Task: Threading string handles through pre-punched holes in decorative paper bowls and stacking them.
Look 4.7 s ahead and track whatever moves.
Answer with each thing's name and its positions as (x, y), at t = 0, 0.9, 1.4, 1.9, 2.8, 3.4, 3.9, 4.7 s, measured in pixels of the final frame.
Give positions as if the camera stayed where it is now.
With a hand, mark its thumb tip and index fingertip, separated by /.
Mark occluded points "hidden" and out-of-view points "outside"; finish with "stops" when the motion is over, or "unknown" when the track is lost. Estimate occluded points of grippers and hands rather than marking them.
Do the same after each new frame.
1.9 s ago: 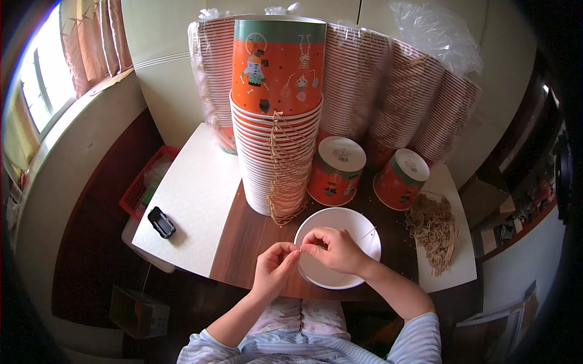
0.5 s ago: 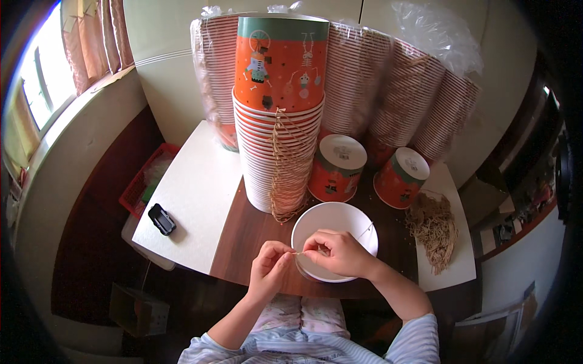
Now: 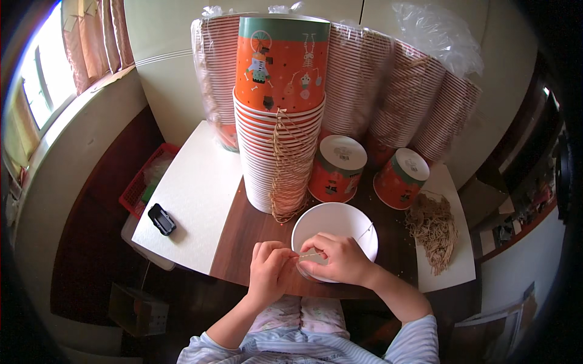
thin tan string handle: (323, 255) (332, 284) (315, 302) (315, 303) (312, 309) (314, 310) (317, 308) (303, 308)
left hand: (294, 259)/(293, 255) (287, 274)/(287, 268) (295, 298)/(294, 296) (294, 296)/(296, 297) (300, 281)/(303, 282) (300, 283)/(298, 278) (302, 279)/(301, 275) (282, 250)/(296, 239)
right hand: (306, 258)/(306, 252) (310, 291)/(313, 287) (297, 309)/(300, 308) (301, 313)/(310, 317) (303, 327)/(311, 329) (298, 323)/(305, 323) (301, 325)/(306, 325) (309, 343)/(311, 341)

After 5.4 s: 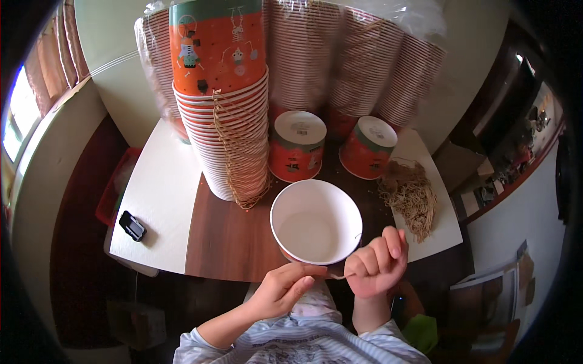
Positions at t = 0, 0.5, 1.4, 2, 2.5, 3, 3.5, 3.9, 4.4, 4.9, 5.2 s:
thin tan string handle: (341, 277) (330, 267) (326, 209) (316, 204) (315, 204) (314, 210) (324, 229) (319, 226) (312, 221) (300, 245) (310, 238)
left hand: (312, 281)/(321, 268) (314, 283)/(315, 272) (276, 215)/(270, 211) (266, 204)/(272, 198) (268, 208)/(274, 200) (267, 234)/(268, 227) (252, 254)/(261, 250) (272, 227)/(277, 222) (287, 239)/(287, 236) (276, 237)/(276, 237) (276, 248)/(274, 243)
right hand: (401, 229)/(393, 255) (395, 207)/(390, 233) (285, 215)/(283, 208) (284, 206)/(285, 204) (282, 205)/(282, 203) (281, 228)/(277, 227) (297, 250)/(287, 234) (301, 233)/(286, 216) (295, 233)/(284, 221) (295, 252)/(297, 248) (285, 263)/(286, 254)

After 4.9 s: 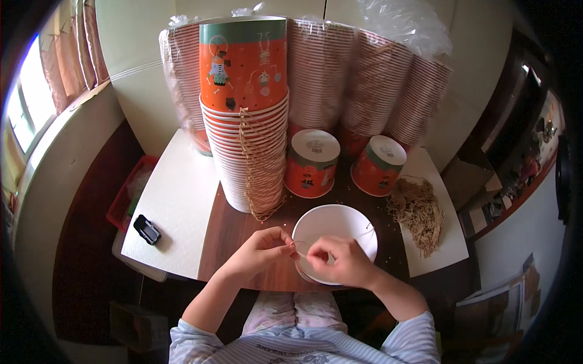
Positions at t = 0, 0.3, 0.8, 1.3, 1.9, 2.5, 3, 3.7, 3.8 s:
thin tan string handle: (314, 255) (325, 249) (321, 247) (325, 251) stops
left hand: (293, 246)/(292, 247) (292, 258)/(290, 252) (292, 253)/(287, 246) (282, 263)/(281, 258) (285, 260)/(286, 254) (292, 262)/(290, 254) (289, 258)/(291, 257) stops
right hand: (310, 261)/(312, 258) (300, 271)/(301, 263) (298, 256)/(297, 242) (302, 256)/(304, 244) (301, 258)/(302, 244) (300, 258)/(302, 244) (299, 259)/(302, 250) (298, 261)/(301, 258) (298, 260)/(302, 256)

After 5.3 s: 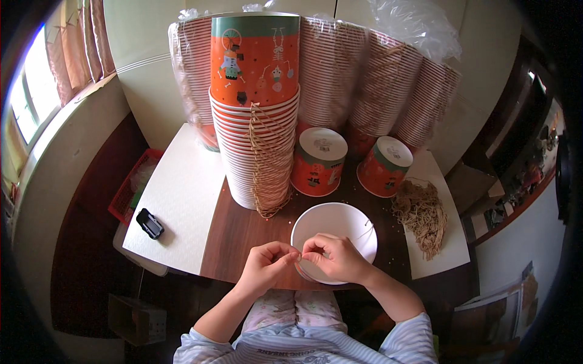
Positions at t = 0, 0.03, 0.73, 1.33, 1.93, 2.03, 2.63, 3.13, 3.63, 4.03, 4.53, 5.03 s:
orange and green paper bowl with white inside: (333, 243) (333, 243) (334, 243) (333, 243) (332, 243) (331, 243) (331, 243) (331, 243) (331, 243) (331, 243) (317, 227) (314, 224)
thin tan string handle: (328, 252) (328, 252) (328, 252) (327, 252) (326, 252) (327, 252) (325, 253) (325, 253) (325, 253) (317, 261) (342, 264) (341, 261)
left hand: (295, 254)/(297, 253) (294, 254)/(296, 252) (292, 257)/(294, 257) (296, 260)/(294, 253) (294, 258)/(295, 253) (294, 258)/(296, 254) (290, 259)/(294, 253) (292, 262)/(293, 253) (295, 262)/(294, 256) (285, 264)/(284, 256) (287, 274)/(289, 269) (294, 277)/(294, 273)
right hand: (305, 255)/(306, 252) (305, 256)/(306, 252) (304, 256)/(307, 253) (304, 254)/(307, 252) (304, 256)/(306, 252) (303, 256)/(306, 252) (306, 259)/(309, 255) (305, 256)/(307, 255) (304, 257)/(304, 245) (318, 266)/(324, 253) (304, 288)/(309, 272) (307, 289)/(306, 285)

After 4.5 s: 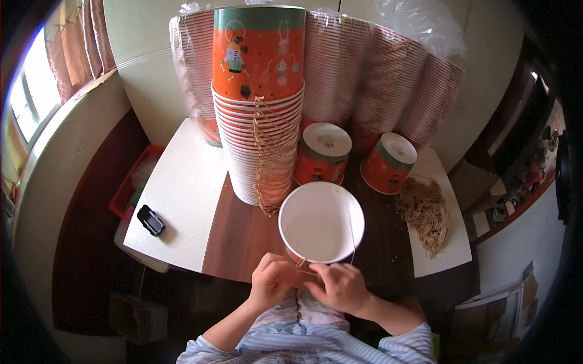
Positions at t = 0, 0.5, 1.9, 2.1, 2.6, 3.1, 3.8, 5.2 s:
orange and green paper bowl with white inside: (322, 224) (319, 221) (325, 219) (327, 216) (327, 217) (305, 258) outside (261, 47)
thin tan string handle: (346, 262) (345, 259) (333, 252) (332, 250) (345, 232) (321, 199) hidden hidden
left hand: (291, 271)/(293, 267) (297, 275)/(297, 271) (304, 254)/(305, 255) (306, 251)/(306, 252) (281, 244)/(283, 235) (250, 219)/(258, 213) (211, 14)/(220, 22) (249, 88)/(216, 51)
right hand: (307, 286)/(313, 270) (311, 287)/(310, 283) (305, 291)/(309, 290) (305, 287)/(307, 286) (339, 256)/(340, 245) (356, 199)/(355, 197) (315, 23)/(305, 21) (272, 107)/(305, 49)

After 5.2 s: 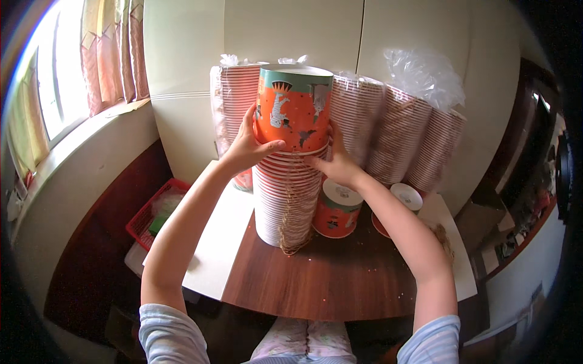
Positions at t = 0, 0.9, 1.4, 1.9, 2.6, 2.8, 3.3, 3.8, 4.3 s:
left hand: (282, 144)/(253, 106) (270, 193)/(255, 152) (272, 193)/(250, 164) (272, 199)/(273, 197) (276, 196)/(274, 196) (275, 196)/(273, 196) (271, 196)/(269, 195) (268, 202)/(266, 201) (274, 201)/(271, 200)
right hand: (301, 162)/(329, 113) (302, 194)/(335, 149) (307, 194)/(318, 179) (300, 195)/(303, 196) (300, 190)/(305, 197) (300, 189)/(305, 197) (299, 190)/(304, 197) (301, 200)/(304, 204) (297, 202)/(304, 210)

